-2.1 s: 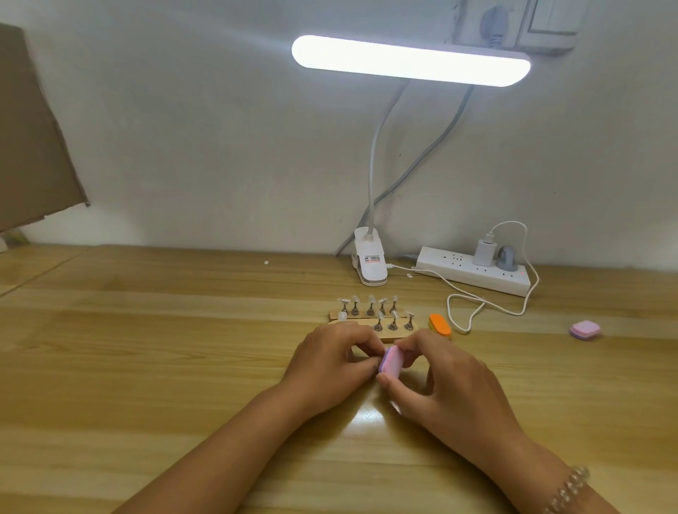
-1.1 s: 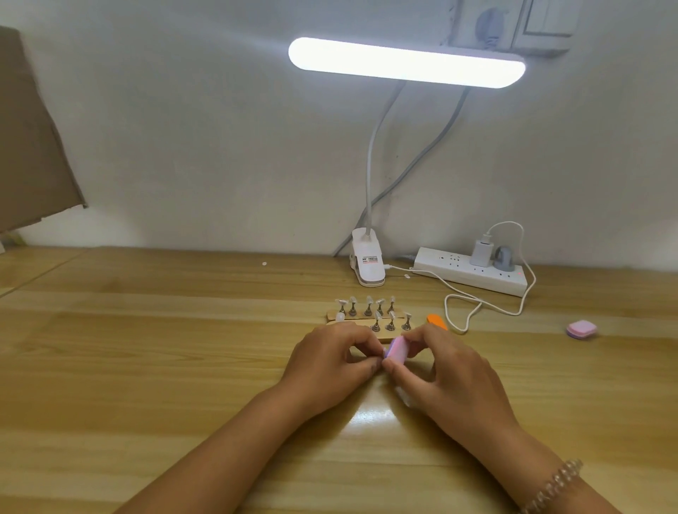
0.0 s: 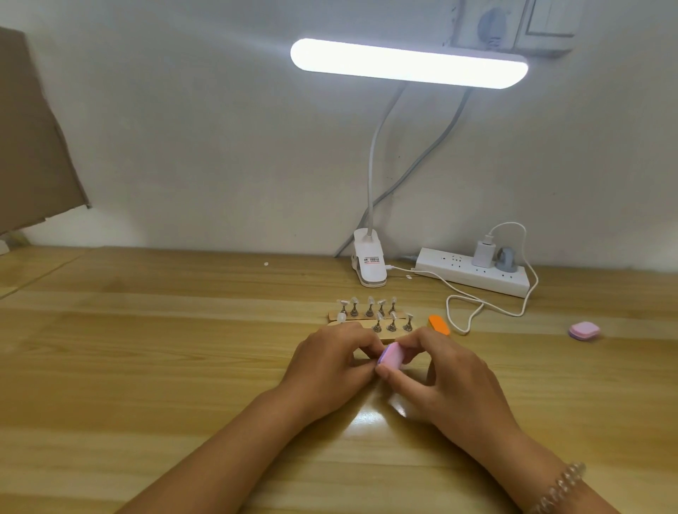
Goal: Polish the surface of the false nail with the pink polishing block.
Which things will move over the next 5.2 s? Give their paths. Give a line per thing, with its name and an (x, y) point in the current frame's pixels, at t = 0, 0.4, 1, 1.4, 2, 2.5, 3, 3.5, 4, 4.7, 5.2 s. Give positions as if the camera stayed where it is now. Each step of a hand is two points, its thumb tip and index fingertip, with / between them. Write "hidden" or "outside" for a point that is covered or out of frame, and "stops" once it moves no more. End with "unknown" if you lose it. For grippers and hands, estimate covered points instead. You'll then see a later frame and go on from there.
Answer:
pink polishing block: (390, 356) (409, 347) (403, 349) (402, 353) (414, 339) (410, 349) (407, 353) (399, 356) (401, 359) (399, 360) (414, 341)
false nail on metal stand: (385, 354) (386, 353) (384, 357) (385, 358) (376, 325) (354, 312) (355, 325) stops
false nail on metal stand: (377, 323) (377, 323) (377, 323) (377, 323) (377, 323) (377, 323) (377, 323) (377, 323) (377, 323) (374, 327) (389, 354)
left hand: (383, 364)/(385, 360) (382, 361)/(385, 360) (383, 362)/(384, 358) (381, 363)/(385, 360) (378, 337)/(379, 328) (357, 314)/(358, 313) (361, 330)/(359, 330) (362, 330)/(357, 328) (361, 329)/(355, 323) (376, 337)/(373, 329) (390, 360)/(393, 352)
right hand: (381, 372)/(398, 357) (394, 359)/(414, 350) (389, 362)/(411, 350) (389, 368)/(408, 356) (402, 351)/(421, 344) (400, 354)/(415, 344) (394, 362)/(410, 346) (388, 364)/(403, 348) (386, 369)/(406, 351) (386, 372)/(405, 355) (402, 354)/(419, 336)

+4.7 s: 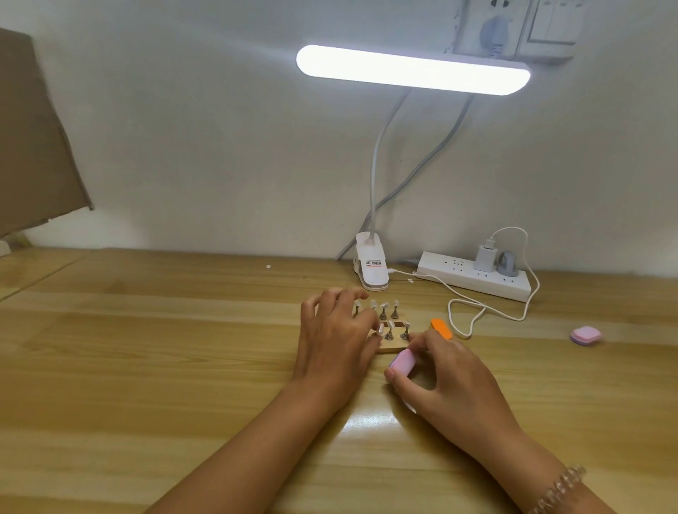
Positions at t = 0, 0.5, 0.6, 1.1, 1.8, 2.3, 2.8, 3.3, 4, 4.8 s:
pink polishing block: (402, 364) (417, 344) (416, 346) (397, 360) (401, 359) (407, 351) (404, 352) (396, 360) (420, 341) (402, 353)
false nail on metal stand: (378, 331) (393, 357) (395, 357) (384, 361) (390, 354) (393, 356) (392, 355) (394, 358) (397, 363) hidden
left hand: (378, 340)/(375, 332) (393, 364)/(396, 356) (393, 364)/(399, 361) (381, 362)/(397, 360) (386, 360)/(394, 364) (389, 360)/(399, 358) (387, 361)/(397, 359) (386, 360)/(397, 359) (391, 363)/(400, 364) (385, 365)/(400, 362)
right hand: (388, 375)/(408, 358) (405, 358)/(422, 339) (402, 362)/(419, 340) (387, 380)/(401, 358) (391, 377)/(403, 356) (395, 363)/(411, 355) (393, 364)/(411, 355) (387, 373)/(402, 358) (407, 350)/(423, 342) (390, 366)/(409, 355)

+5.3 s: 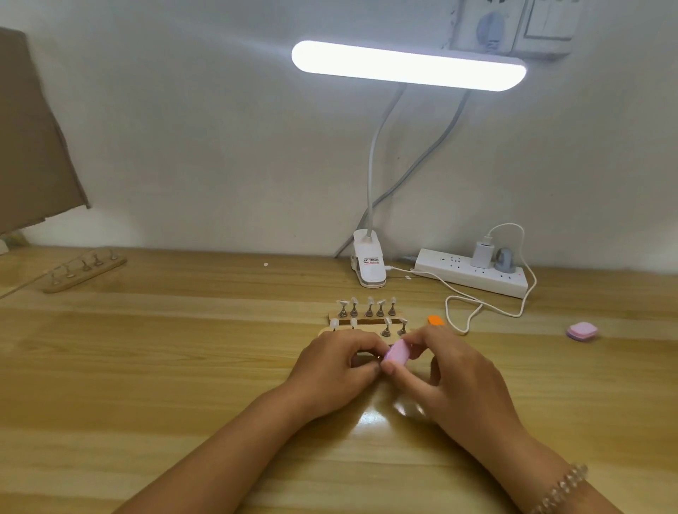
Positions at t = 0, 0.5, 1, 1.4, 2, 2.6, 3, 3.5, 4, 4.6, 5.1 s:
pink polishing block: (396, 354) (393, 358) (421, 339) (393, 359) (390, 359) (389, 362) (410, 344) (389, 362) (398, 355) (393, 362) (403, 352)
right hand: (386, 370)/(403, 354) (383, 372)/(401, 356) (408, 345)/(424, 344) (384, 372)/(400, 359) (384, 370)/(392, 355) (380, 376)/(392, 357) (400, 354)/(412, 345) (381, 377)/(393, 360) (387, 374)/(400, 352) (383, 382)/(399, 357) (387, 372)/(410, 354)

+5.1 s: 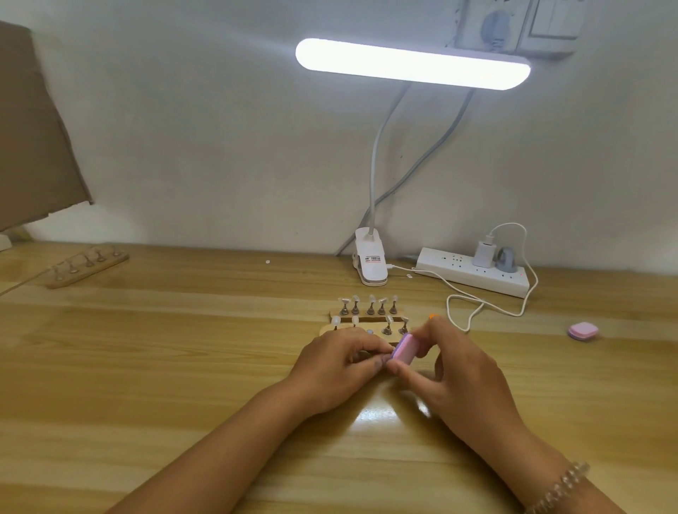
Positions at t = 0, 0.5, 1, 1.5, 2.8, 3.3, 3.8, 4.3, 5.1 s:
right hand: (389, 369)/(411, 352) (391, 362)/(413, 347) (391, 363)/(412, 348) (386, 372)/(404, 353) (387, 365)/(399, 347) (393, 353)/(410, 344) (391, 360)/(412, 346) (387, 364)/(410, 353) (391, 366)/(407, 343)

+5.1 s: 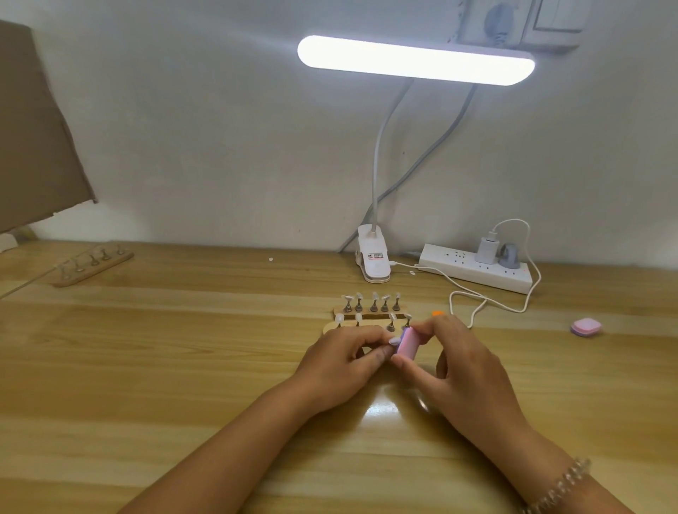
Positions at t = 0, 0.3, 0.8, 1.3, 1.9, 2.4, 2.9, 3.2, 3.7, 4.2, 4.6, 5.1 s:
pink polishing block: (408, 343) (398, 347) (405, 342) (406, 337) (409, 336) (403, 344) (398, 353) (404, 344) (404, 346) (416, 340) (401, 355) (406, 353)
right hand: (395, 362)/(411, 340) (390, 367)/(402, 336) (393, 366)/(408, 337) (394, 364)/(406, 331) (395, 361)/(409, 331) (391, 366)/(410, 345) (388, 372)/(407, 351) (392, 363)/(413, 346) (394, 354)/(414, 350) (400, 350)/(422, 345) (387, 367)/(412, 353) (388, 366)/(423, 354)

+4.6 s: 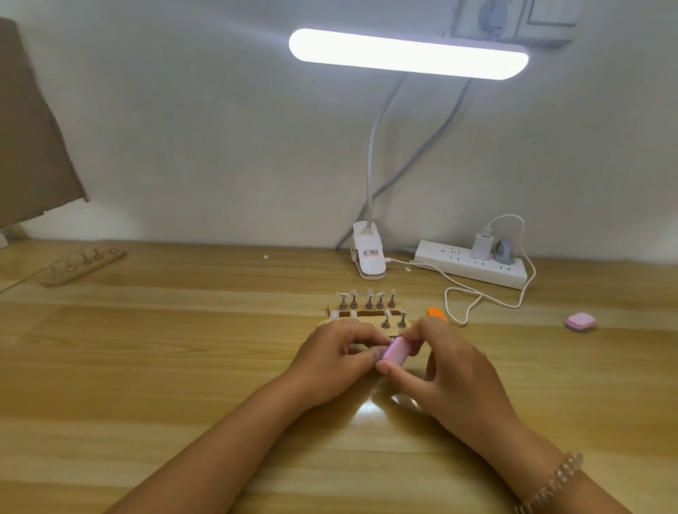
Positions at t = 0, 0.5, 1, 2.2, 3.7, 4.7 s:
pink polishing block: (395, 352) (401, 350) (411, 336) (403, 337) (406, 333) (393, 346)
right hand: (381, 364)/(406, 349) (382, 362)/(417, 351) (393, 347)/(418, 338) (393, 346)/(404, 337) (395, 344)/(406, 326) (385, 357)/(399, 348)

